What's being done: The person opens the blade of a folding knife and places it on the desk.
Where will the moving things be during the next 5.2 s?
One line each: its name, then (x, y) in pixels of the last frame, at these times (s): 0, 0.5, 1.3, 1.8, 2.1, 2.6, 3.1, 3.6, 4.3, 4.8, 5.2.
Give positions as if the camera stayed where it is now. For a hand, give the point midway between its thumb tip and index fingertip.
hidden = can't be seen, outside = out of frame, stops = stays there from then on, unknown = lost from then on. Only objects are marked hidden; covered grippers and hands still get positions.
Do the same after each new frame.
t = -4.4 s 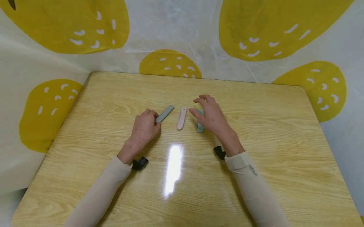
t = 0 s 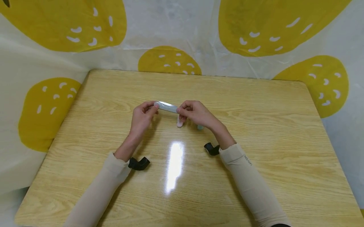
gray-green folding knife: (167, 107) (167, 109) (172, 116) (172, 114) (172, 114) (171, 116) (171, 116) (171, 117) (170, 113) (169, 112) (170, 110)
right hand: (181, 112) (177, 112) (172, 109) (174, 106) (176, 105) (176, 106) (174, 105) (177, 105) (183, 97) (186, 95) (189, 94)

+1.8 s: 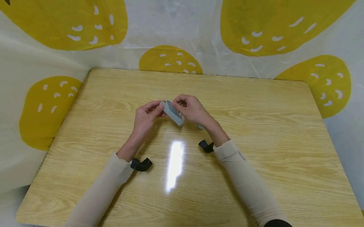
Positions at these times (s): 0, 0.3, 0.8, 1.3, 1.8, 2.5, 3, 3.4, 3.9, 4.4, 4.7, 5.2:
gray-green folding knife: (173, 114) (173, 114) (172, 115) (172, 116) (172, 117) (171, 113) (170, 112) (171, 110) (172, 107) stops
left hand: (167, 104) (167, 103) (167, 104) (168, 105) (168, 105) (163, 105) (161, 106) (162, 107) (161, 108) (162, 109) (164, 110) (169, 114)
right hand: (175, 105) (177, 105) (177, 106) (175, 105) (178, 104) (184, 97) (188, 95) (190, 94) (193, 93) (195, 90) stops

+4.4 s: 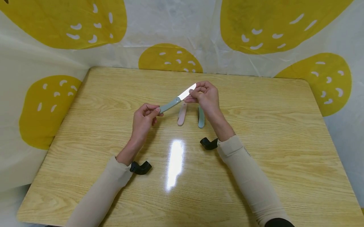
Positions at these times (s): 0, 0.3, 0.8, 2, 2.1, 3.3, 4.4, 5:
gray-green folding knife: (173, 103) (173, 103) (173, 105) (168, 110) (167, 110) (164, 111) (165, 113) (170, 109)
left hand: (162, 108) (164, 109) (169, 112) (162, 121) (161, 122) (160, 126) stops
right hand: (195, 89) (196, 88) (194, 86) (181, 89) (180, 90) (173, 96) (175, 99) (184, 95)

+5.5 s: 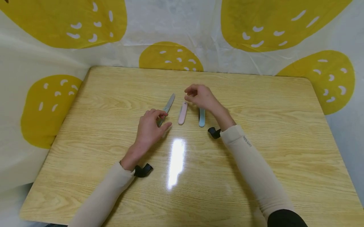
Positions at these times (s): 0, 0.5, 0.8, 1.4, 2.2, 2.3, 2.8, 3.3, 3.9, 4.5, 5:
pink folding knife: (183, 113) (183, 113) (183, 113) (183, 114) (183, 112) (183, 111) (184, 107) (181, 105) (178, 107) (180, 113) (180, 114)
left hand: (172, 120) (181, 122) (185, 124) (185, 122) (184, 118) (184, 117) (182, 112) (176, 105) (173, 101) (178, 102) (177, 103)
right hand: (189, 95) (188, 101) (188, 101) (188, 104) (190, 102) (191, 100) (196, 98) (196, 105) (191, 113) (183, 106) (182, 107)

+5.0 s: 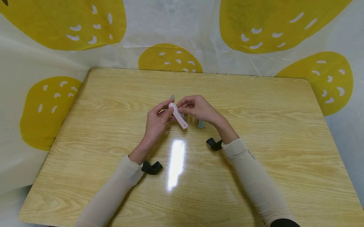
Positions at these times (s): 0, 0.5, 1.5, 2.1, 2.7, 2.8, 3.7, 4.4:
left hand: (177, 104) (177, 104) (173, 105) (177, 106) (176, 107) (175, 106) (179, 113) (178, 116)
right hand: (181, 109) (183, 109) (185, 104) (185, 104) (188, 101) (189, 100) (191, 97) (190, 97)

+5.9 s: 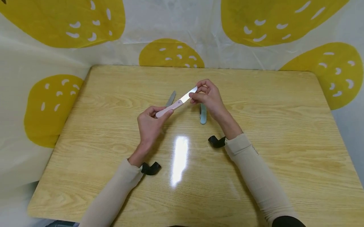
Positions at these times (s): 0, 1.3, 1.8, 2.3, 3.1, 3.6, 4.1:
pink folding knife: (174, 106) (178, 110) (178, 110) (179, 113) (180, 117) (181, 116) (183, 111)
left hand: (172, 110) (178, 120) (177, 121) (180, 124) (181, 128) (182, 126) (190, 120)
right hand: (196, 90) (192, 89) (190, 91) (189, 94) (189, 98) (193, 95) (202, 94)

